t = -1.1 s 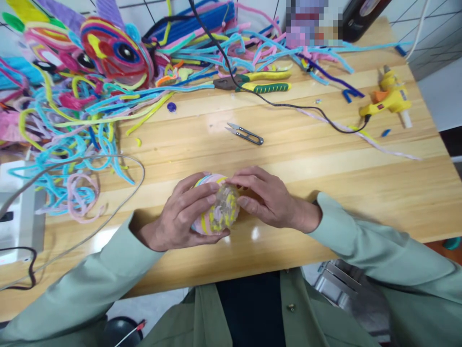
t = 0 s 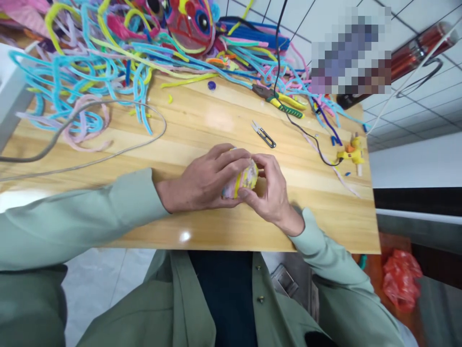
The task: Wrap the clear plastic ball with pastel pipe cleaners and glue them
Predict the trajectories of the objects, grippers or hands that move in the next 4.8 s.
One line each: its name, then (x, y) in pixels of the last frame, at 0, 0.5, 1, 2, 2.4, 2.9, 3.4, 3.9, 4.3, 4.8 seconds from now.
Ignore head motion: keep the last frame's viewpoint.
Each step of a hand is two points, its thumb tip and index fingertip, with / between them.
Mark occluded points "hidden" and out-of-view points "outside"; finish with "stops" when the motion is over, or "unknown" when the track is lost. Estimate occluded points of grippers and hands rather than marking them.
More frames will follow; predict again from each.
left hand: (245, 195)/(255, 166) (244, 201)/(254, 166) (241, 202)/(245, 178) (239, 196)/(248, 173) (243, 198)/(248, 165) (240, 199)/(245, 169) (242, 198)/(247, 162) (243, 199)/(248, 162) stops

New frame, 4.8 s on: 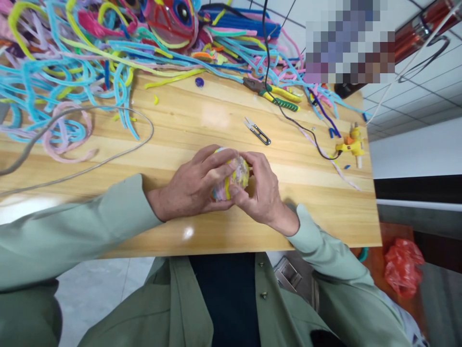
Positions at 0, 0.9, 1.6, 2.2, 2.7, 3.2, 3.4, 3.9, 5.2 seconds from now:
left hand: (236, 204)/(241, 168) (238, 199)/(239, 164) (237, 190)/(236, 157) (238, 192)/(241, 163) (236, 193)/(237, 164) (232, 206)/(234, 176) (233, 199)/(241, 171) (234, 200)/(242, 166) (236, 200)/(242, 156)
right hand: (225, 188)/(232, 156) (225, 188)/(234, 157) (227, 183)/(231, 152) (226, 185)/(232, 154) (227, 187)/(234, 156) (222, 202)/(234, 156) (222, 204)/(235, 153) (222, 203)/(235, 151) (230, 192)/(223, 189)

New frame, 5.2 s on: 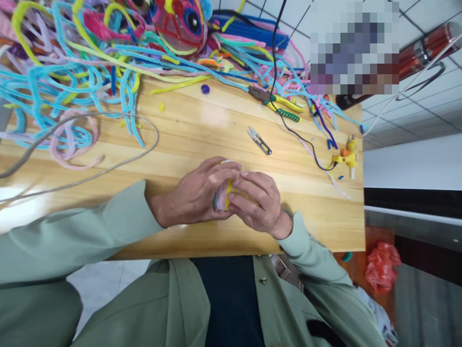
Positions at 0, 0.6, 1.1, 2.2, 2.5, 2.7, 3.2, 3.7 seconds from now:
clear plastic ball wrapped with pastel pipe cleaners: (227, 188) (227, 188) (231, 187) (232, 188) (228, 181) (227, 183) (223, 178) (222, 177)
left hand: (236, 210)/(246, 176) (234, 214)/(242, 183) (235, 211)/(241, 181) (232, 207)/(243, 178) (231, 201)/(233, 159) (225, 182)/(231, 158) (211, 153)/(226, 160) (215, 148)/(229, 160)
right hand: (232, 205)/(226, 201) (229, 204)/(226, 196) (225, 208)/(254, 169) (222, 209)/(246, 158) (257, 188)/(243, 153) (268, 178)/(247, 160) (255, 185)/(247, 173) (250, 182)/(244, 175)

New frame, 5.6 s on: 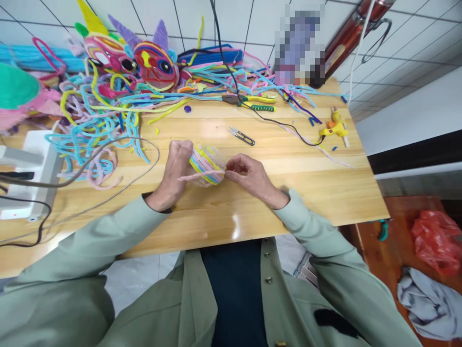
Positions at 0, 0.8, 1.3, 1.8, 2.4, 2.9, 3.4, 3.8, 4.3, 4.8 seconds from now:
clear plastic ball wrapped with pastel pipe cleaners: (207, 166) (213, 157) (216, 160) (217, 163) (216, 161) (217, 162) (218, 162) (218, 162) (217, 163) (217, 165)
right hand: (222, 173)/(227, 169) (222, 166)/(229, 143) (222, 165)/(232, 131) (224, 161)/(224, 150) (226, 154)/(234, 157) (223, 153)/(233, 156) (224, 152)/(234, 155) (223, 153)/(233, 155) (221, 153)/(234, 154) (221, 157)/(232, 156)

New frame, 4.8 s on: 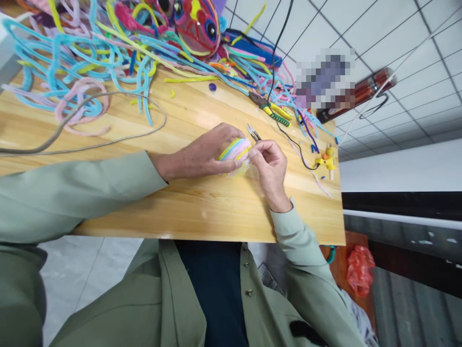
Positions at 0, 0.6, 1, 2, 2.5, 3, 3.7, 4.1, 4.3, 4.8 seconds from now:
clear plastic ball wrapped with pastel pipe cleaners: (235, 155) (233, 158) (234, 159) (231, 167) (234, 167) (232, 158) (228, 154) stops
left hand: (243, 166)/(245, 144) (238, 173)/(243, 146) (237, 176)/(244, 151) (224, 183)/(244, 160) (225, 182)/(249, 163) (235, 169)/(243, 144) (239, 149)/(239, 139) (239, 139)/(236, 134) stops
right hand: (249, 148)/(252, 152) (250, 151)/(251, 155) (250, 153)/(251, 157) (247, 157)/(244, 159) (250, 155)/(247, 158) (246, 157)/(238, 146) (238, 158)/(234, 140) (227, 165)/(232, 135) (226, 167)/(231, 135) (222, 175)/(232, 134)

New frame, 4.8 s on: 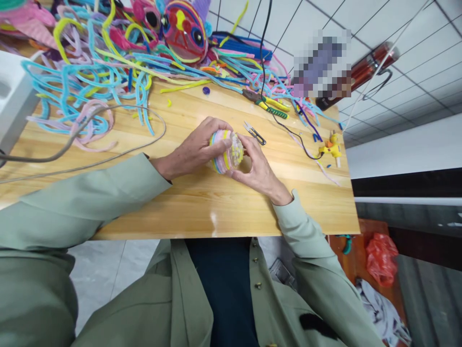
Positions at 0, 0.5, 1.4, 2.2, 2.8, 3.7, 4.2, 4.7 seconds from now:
clear plastic ball wrapped with pastel pipe cleaners: (226, 151) (226, 152) (235, 167) (234, 173) (236, 178) (236, 169) (233, 172) (234, 172)
left hand: (233, 140)/(233, 135) (232, 145)/(232, 135) (237, 166)/(246, 151) (244, 169)/(240, 155) (240, 181)/(242, 162) (237, 171)/(241, 152) (242, 176)/(240, 152) (241, 179)/(241, 154)
right hand: (223, 174)/(229, 134) (222, 175)/(230, 134) (240, 188)/(249, 159) (234, 204)/(247, 165) (242, 202)/(255, 171) (234, 191)/(242, 166) (233, 193)/(239, 172) (233, 194)/(241, 172)

